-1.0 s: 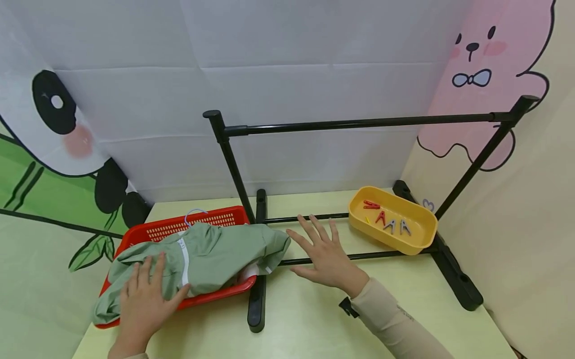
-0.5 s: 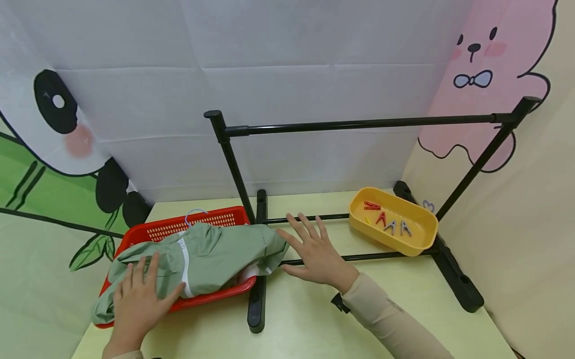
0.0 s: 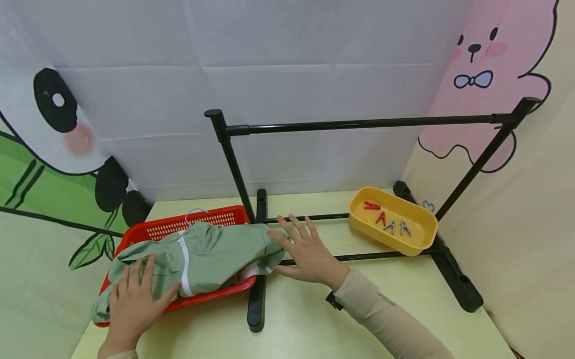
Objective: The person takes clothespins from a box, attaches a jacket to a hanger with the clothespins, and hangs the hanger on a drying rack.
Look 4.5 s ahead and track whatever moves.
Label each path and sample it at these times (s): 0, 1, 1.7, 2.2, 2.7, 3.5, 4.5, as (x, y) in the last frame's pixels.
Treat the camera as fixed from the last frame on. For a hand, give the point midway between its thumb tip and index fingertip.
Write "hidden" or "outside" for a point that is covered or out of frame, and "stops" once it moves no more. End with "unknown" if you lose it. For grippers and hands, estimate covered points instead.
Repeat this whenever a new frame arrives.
right hand: (264, 249) (252, 247) (244, 243) (238, 245) (235, 247) (234, 248) (235, 239)

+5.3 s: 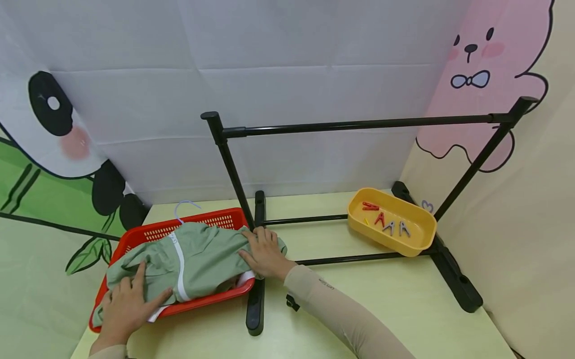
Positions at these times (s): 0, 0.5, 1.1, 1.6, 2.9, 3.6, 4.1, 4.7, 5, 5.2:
light blue hanger: (179, 218) (176, 219) (173, 218) (171, 219) (166, 220) (165, 217) (165, 216) (168, 213) (170, 208) (173, 206)
left hand: (151, 274) (152, 277) (150, 280) (149, 282) (145, 287) (143, 281) (140, 277) (138, 276) (138, 272) (136, 271)
right hand: (234, 240) (236, 240) (235, 240) (236, 241) (238, 242) (240, 238) (241, 235) (245, 234) (248, 231) (250, 230)

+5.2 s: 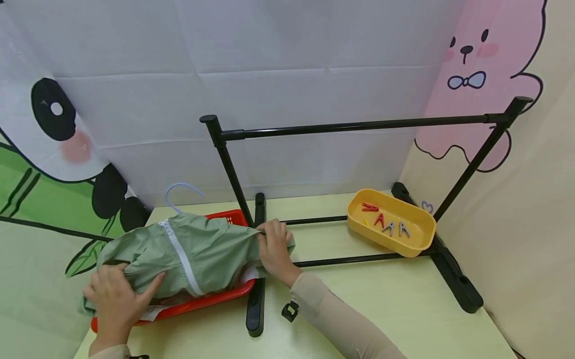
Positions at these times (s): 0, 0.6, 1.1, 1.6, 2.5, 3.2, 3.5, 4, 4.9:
green zip jacket: (190, 254) (191, 254) (193, 254) (195, 253) (198, 252) (203, 252) stops
light blue hanger: (173, 207) (178, 205) (180, 204) (183, 202) (190, 202) (197, 202) stops
left hand: (137, 272) (130, 271) (129, 273) (128, 274) (125, 276) (130, 277) stops
right hand: (249, 231) (253, 230) (255, 229) (258, 228) (260, 231) (261, 233) (262, 234) (263, 232) (267, 233)

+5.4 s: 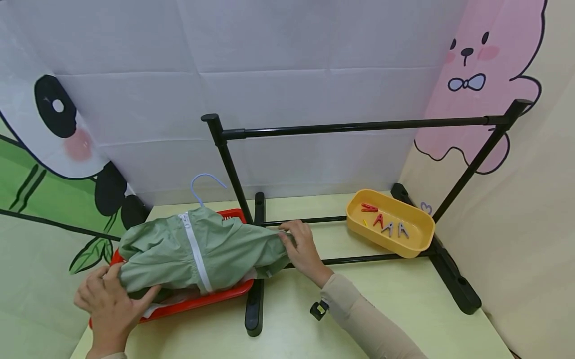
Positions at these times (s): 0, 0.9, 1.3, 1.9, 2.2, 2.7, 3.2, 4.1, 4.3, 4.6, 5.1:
right hand: (271, 231) (287, 225) (296, 223) (305, 220) (310, 218) (318, 215) (326, 212) (347, 207) (351, 208) (357, 207) (369, 209)

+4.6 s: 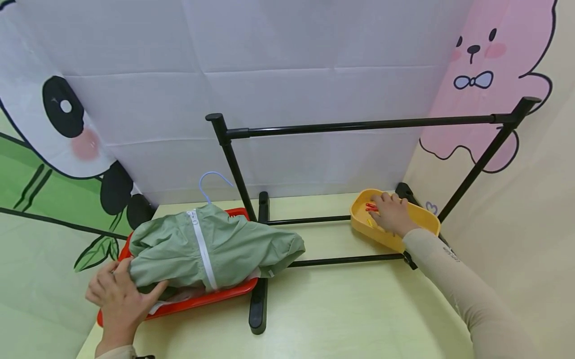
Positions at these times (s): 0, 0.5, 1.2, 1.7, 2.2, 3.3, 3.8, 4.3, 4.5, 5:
light blue clothespin: hidden hidden hidden hidden hidden (403, 224) (403, 220) (401, 216) (398, 213) (396, 209)
right hand: (362, 206) (373, 208) (385, 213) (390, 218) (394, 225) (401, 227) (399, 220) (396, 217) (394, 216) (391, 211)

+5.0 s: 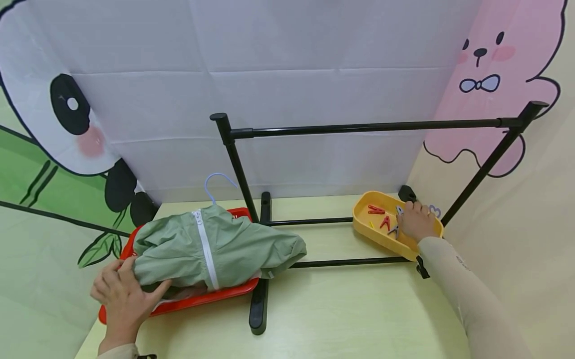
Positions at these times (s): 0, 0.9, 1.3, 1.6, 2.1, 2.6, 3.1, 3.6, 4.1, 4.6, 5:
light blue clothespin: (400, 211) (394, 207) (389, 206) (384, 204) (378, 205) (372, 205) (367, 205) (360, 206) (354, 208) (346, 209) (341, 211)
right hand: (394, 213) (387, 210) (383, 210) (378, 211) (374, 209) (367, 207) (362, 207) (354, 207) (348, 209) (340, 211) (335, 213)

